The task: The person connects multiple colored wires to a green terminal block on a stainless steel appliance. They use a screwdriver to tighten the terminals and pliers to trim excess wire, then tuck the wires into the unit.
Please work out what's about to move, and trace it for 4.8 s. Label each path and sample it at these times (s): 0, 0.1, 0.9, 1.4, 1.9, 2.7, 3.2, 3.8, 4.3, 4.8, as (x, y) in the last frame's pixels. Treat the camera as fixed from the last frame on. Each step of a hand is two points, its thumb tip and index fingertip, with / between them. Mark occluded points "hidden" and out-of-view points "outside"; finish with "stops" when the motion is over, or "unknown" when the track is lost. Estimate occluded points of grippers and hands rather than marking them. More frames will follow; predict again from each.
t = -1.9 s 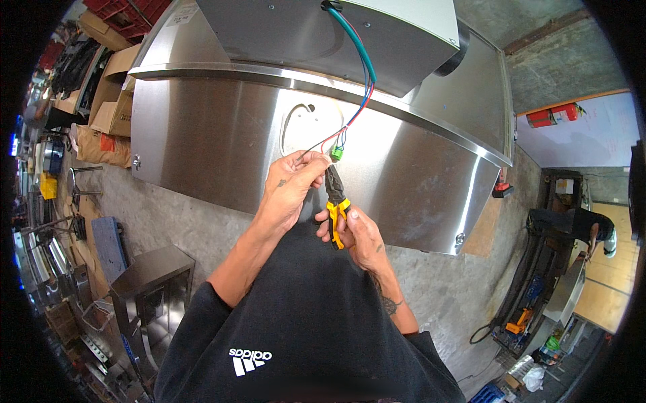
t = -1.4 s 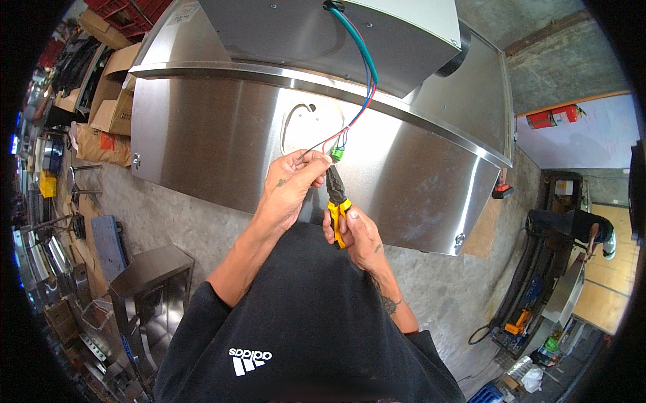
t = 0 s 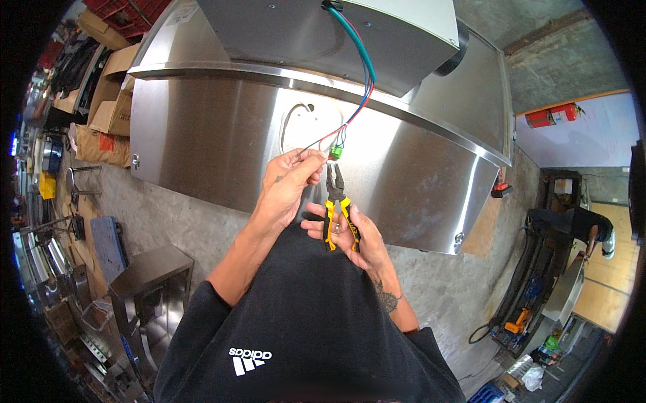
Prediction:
yellow and black pliers: (337, 203) (337, 202) (461, 106) stops
green terminal block: (336, 152) (336, 152) (336, 160) (333, 158) (334, 181) (337, 189) (337, 188) (337, 187) stops
bundle of colored wires with teal sleeve: (366, 98) (367, 97) (364, 104) (363, 103) (380, 104) (378, 104) (377, 103) (375, 102) (378, 99) (378, 96)
left hand: (321, 156)/(322, 158) (321, 156)/(323, 159) (308, 175)/(309, 175) (300, 172)/(301, 171) (313, 168)/(315, 162) (327, 177)/(330, 171) (327, 178)/(330, 175) (327, 179)/(328, 173) (329, 171)/(329, 165) (330, 169)/(332, 162)
right hand: (355, 204)/(321, 200) (354, 204)/(321, 200) (458, 110)/(467, 114) (359, 178)/(363, 166) (324, 186)/(336, 175) (327, 195)/(338, 185) unknown

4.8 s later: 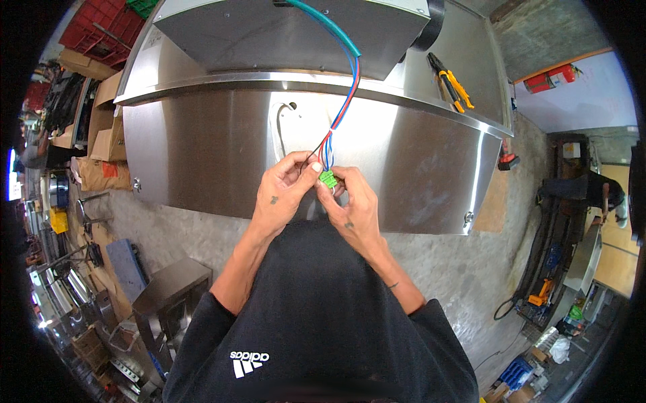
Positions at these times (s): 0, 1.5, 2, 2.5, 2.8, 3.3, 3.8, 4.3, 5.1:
bundle of colored wires with teal sleeve: (355, 84) (329, 122) (358, 93) (356, 83) (359, 86) (356, 87) (353, 87) stops
small screwdriver: hidden (433, 23) (397, 165) (351, 194) (349, 197) (346, 192) (344, 192) stops
left hand: (317, 167)/(320, 159) (311, 167)/(313, 166) (325, 164)/(328, 166) (326, 161)/(329, 161) (326, 165)/(327, 163) stops
right hand: (318, 187)/(330, 174) (435, 28)/(438, 19) (399, 176)/(402, 167) (349, 202)/(356, 193) (347, 204)/(352, 196) (347, 202)/(354, 196) (342, 201)/(352, 200) (346, 194)/(358, 209) (345, 190)/(347, 205)

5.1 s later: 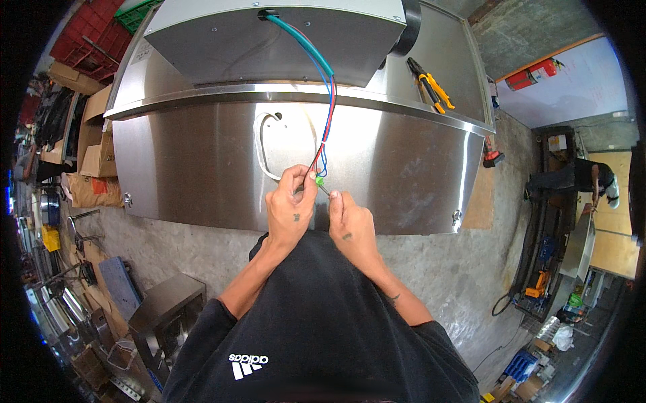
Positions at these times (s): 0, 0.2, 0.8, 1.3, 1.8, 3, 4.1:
bundle of colored wires with teal sleeve: (333, 97) (333, 98) (334, 98) (339, 95) (335, 95) (339, 94) (349, 94)
small screwdriver: (328, 193) (329, 194) (326, 191) (327, 191) (330, 200) (340, 189) (341, 191)
right hand: (332, 195)/(335, 209) (335, 194)/(332, 213) (326, 194)/(330, 206) (324, 197)/(337, 202) (331, 184)/(327, 204) (319, 189)/(321, 187) (317, 191)/(321, 188)

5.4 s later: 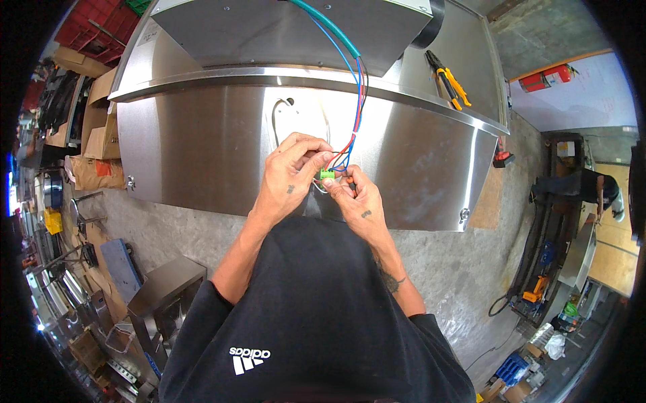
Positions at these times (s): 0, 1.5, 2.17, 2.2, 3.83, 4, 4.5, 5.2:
green terminal block: (327, 174) (335, 173) (336, 183) (336, 183) (337, 178) (337, 177) (335, 175) (351, 177)
bundle of colored wires with teal sleeve: (362, 87) (370, 85) (367, 88) (368, 88) (371, 86) (371, 85) (366, 83) (383, 80)
small screwdriver: (351, 183) (357, 182) (356, 186) (357, 186) (347, 183) (346, 181) (350, 180) (366, 179)
left hand: (328, 155)/(327, 147) (331, 158)/(331, 150) (333, 164)/(334, 157) (333, 165)/(334, 157) (330, 189)/(337, 167) (331, 189)/(339, 167) (331, 187)/(340, 166) (349, 186)/(351, 167)
right hand: (326, 181)/(332, 180) (334, 179)/(338, 177) (339, 183)/(338, 185) (340, 183)/(338, 185) (350, 197)/(350, 182) (351, 198)/(350, 180) (350, 191)/(355, 185) (368, 187)/(372, 179)

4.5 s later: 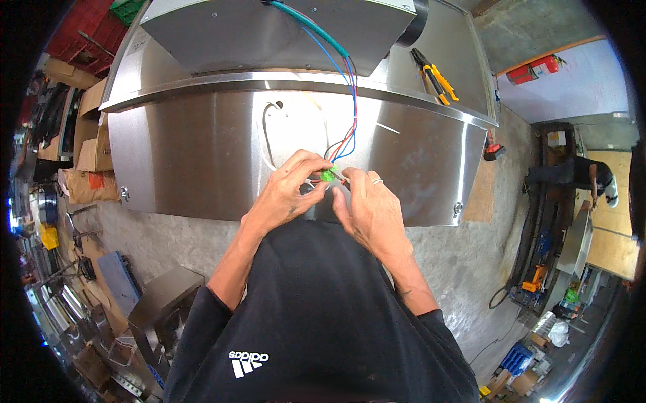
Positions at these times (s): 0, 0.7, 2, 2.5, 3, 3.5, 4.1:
green terminal block: (328, 175) (343, 176) (351, 187) (357, 187) hidden hidden (358, 179)
bundle of colored wires with teal sleeve: (354, 83) (370, 79) (375, 99) stops
small screwdriver: (343, 179) (359, 177) (361, 190) (370, 186) (372, 186) (375, 187) (361, 202)
left hand: (325, 186)/(333, 165) (342, 185)/(343, 167) (348, 194)/(351, 180) (354, 193)/(357, 181) (356, 192)/(354, 184) (354, 193)/(355, 180) (350, 184)/(348, 171)
right hand: (343, 190)/(348, 183) (361, 185)/(364, 177) (364, 194)/(368, 187) (376, 187)/(375, 192) (372, 191)/(377, 189) (380, 182)/(376, 197) (360, 180)/(355, 176)

